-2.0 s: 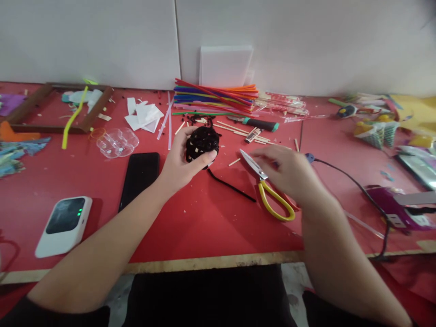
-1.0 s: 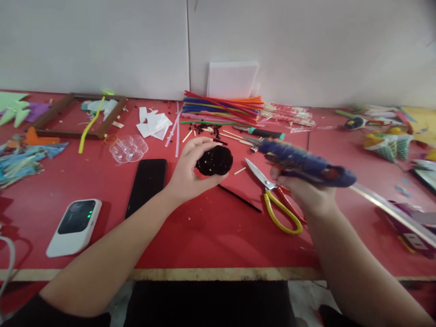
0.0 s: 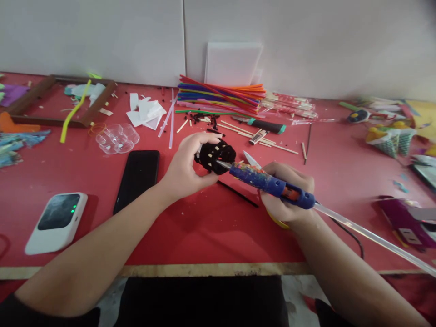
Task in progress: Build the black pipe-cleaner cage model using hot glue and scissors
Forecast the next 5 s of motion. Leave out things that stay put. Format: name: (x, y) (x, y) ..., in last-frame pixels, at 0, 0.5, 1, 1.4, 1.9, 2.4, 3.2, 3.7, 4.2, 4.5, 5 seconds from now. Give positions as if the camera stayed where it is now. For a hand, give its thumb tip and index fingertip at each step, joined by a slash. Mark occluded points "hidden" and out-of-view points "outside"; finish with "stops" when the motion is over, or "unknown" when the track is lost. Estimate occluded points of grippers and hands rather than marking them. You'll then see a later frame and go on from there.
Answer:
black pipe-cleaner cage model: (216, 156) (217, 157) (219, 158) (219, 159) (219, 158) (218, 157) (214, 151) (212, 149) (210, 146) (210, 146) (213, 150)
blue hot glue gun: (268, 183) (272, 183) (274, 183) (275, 183) (280, 182) (282, 180) (282, 175) (281, 175) (277, 178) (275, 180) (272, 184)
left hand: (219, 174)/(218, 144) (220, 175)/(220, 145) (222, 176)/(220, 148) (224, 176)/(220, 148) (225, 176)/(220, 148) (223, 175)/(219, 147) (220, 170)/(213, 142) (222, 168)/(211, 139) (222, 166)/(209, 135) (221, 166)/(209, 134) (223, 169)/(213, 139)
right hand: (263, 189)/(263, 187) (265, 188)/(267, 188) (267, 187)/(270, 188) (269, 187)/(271, 187) (270, 184)/(274, 187) (272, 184)/(277, 186) (270, 182)/(279, 185) (271, 182)/(280, 186) (268, 184)/(278, 188) (267, 185)/(278, 191) (266, 190)/(271, 191)

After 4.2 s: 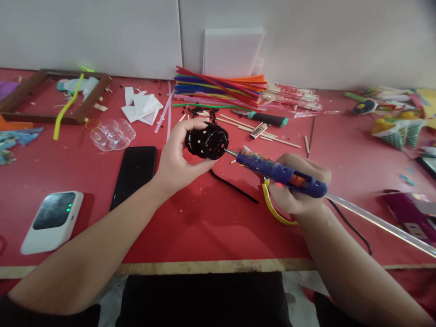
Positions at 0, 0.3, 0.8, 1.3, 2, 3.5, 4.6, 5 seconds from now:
blue hot glue gun: (279, 173) (276, 176) (273, 180) (273, 180) (274, 179) (279, 176) (282, 173) (284, 171)
left hand: (221, 162)/(206, 129) (219, 161)/(206, 128) (222, 165)/(211, 133) (221, 166)/(216, 135) (223, 165)/(212, 131) (218, 163)/(208, 126) stops
right hand: (269, 179)/(280, 183) (268, 181)/(280, 186) (267, 185)/(272, 186) (266, 186)/(268, 184) (266, 184)/(271, 186) (271, 182)/(272, 180) (269, 179)/(278, 183) (270, 179)/(281, 183)

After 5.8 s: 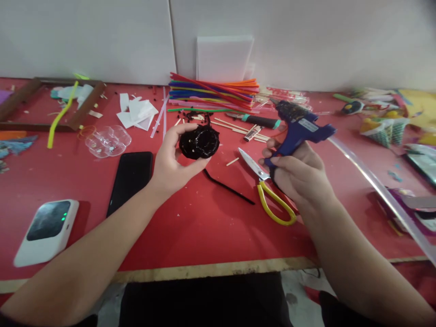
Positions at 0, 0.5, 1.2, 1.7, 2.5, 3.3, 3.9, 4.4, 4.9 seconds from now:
black pipe-cleaner cage model: (200, 143) (197, 145) (200, 155) (211, 158) (211, 158) (212, 162) (216, 167) stops
blue hot glue gun: (297, 127) (304, 169) (312, 173) stops
black pipe cleaner strip: (229, 189) (229, 189) (212, 193) (282, 127) (267, 80) (233, 146) (252, 168) (245, 170) (238, 172)
left hand: (207, 160)/(196, 128) (208, 157)/(192, 138) (215, 164)/(195, 147) (197, 143)/(198, 119) (211, 112)/(212, 116) (226, 175)/(196, 152) (221, 182)/(203, 148) (227, 188)/(205, 150) (227, 190)/(205, 147)
right hand: (271, 160)/(282, 136) (321, 172)/(302, 165) (231, 189)/(226, 198) (258, 139)/(254, 145) (249, 104)/(228, 108) (240, 150)/(228, 154) (238, 164)/(224, 166) (233, 167)/(222, 168) (232, 170)/(221, 172)

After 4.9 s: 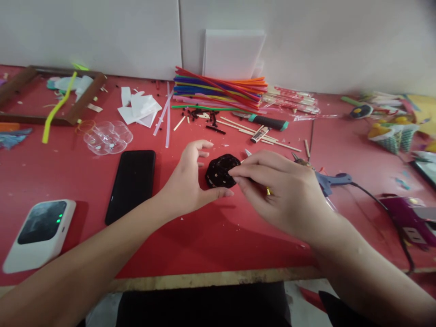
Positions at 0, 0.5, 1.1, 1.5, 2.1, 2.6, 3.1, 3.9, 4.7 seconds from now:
black pipe-cleaner cage model: (223, 173) (226, 171) (228, 170) (229, 169) (228, 169) (229, 169) (229, 170) (228, 165) (229, 166)
black pipe cleaner strip: (257, 182) (252, 183) (253, 184) (255, 184) hidden hidden hidden (255, 169) (263, 159)
left hand: (235, 196)/(212, 148) (231, 180)/(222, 170) (229, 180)/(229, 176) (228, 180)/(230, 177) (224, 177)/(240, 172) (226, 179)/(244, 168) (226, 177)/(233, 167) (226, 182)/(243, 177) (220, 178)/(233, 179)
right hand: (243, 174)/(231, 176) (244, 175)/(230, 177) (243, 176)/(231, 182) (244, 178)/(234, 182) (256, 176)/(238, 184) (258, 172)/(235, 177) (257, 173)/(236, 179) (253, 169)/(237, 166) (251, 163)/(240, 142)

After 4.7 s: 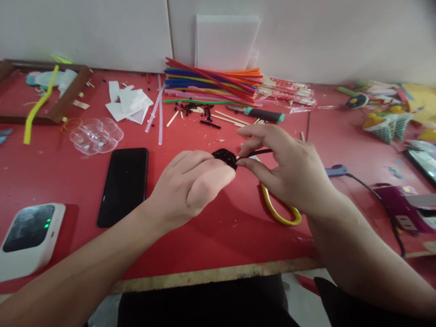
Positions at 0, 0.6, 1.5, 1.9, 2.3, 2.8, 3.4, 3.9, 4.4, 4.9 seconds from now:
black pipe-cleaner cage model: (224, 162) (216, 167) (213, 170) (211, 166) (211, 167) (212, 168) (208, 160) (211, 157) (217, 161) (215, 166)
black pipe cleaner strip: (259, 153) (257, 154) (249, 168) (250, 159) (251, 149) (260, 151) (245, 167) (255, 171) hidden hidden
left hand: (215, 175)/(229, 175) (216, 164)/(205, 132) (224, 183)/(205, 157) (226, 178)/(207, 155) (221, 174)/(205, 158) (216, 173)/(205, 159) (226, 176)/(205, 148) (230, 172)/(208, 141) (214, 158)/(216, 142) (214, 163)/(215, 150)
right hand: (246, 158)/(235, 136) (251, 156)/(244, 108) (241, 175)/(227, 147) (222, 184)/(221, 180) (226, 181)/(223, 182) (227, 181)/(228, 182) (253, 169)/(251, 163) (233, 173)/(248, 167) (243, 173)/(228, 180) (240, 175)/(231, 175)

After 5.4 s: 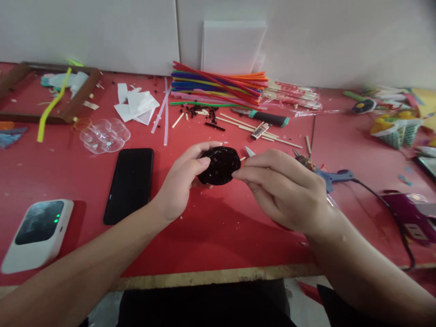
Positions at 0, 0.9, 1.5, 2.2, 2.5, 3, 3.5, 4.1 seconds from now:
black pipe-cleaner cage model: (219, 166) (224, 178) (223, 175) (221, 165) (218, 164) (219, 166) (221, 176) (225, 178)
left hand: (212, 159)/(221, 148) (226, 168)/(231, 160) (228, 162)/(215, 160) (232, 159)/(223, 155) (221, 157)/(214, 151) (224, 158)/(221, 151) (230, 168)/(225, 154) (230, 155)/(233, 164)
right hand: (252, 174)/(233, 178) (243, 186)/(232, 194) (252, 182)/(232, 181) (250, 172)/(236, 175) (249, 173)/(236, 168) (248, 177)/(233, 174) (252, 176)/(234, 183) (256, 175)/(235, 183)

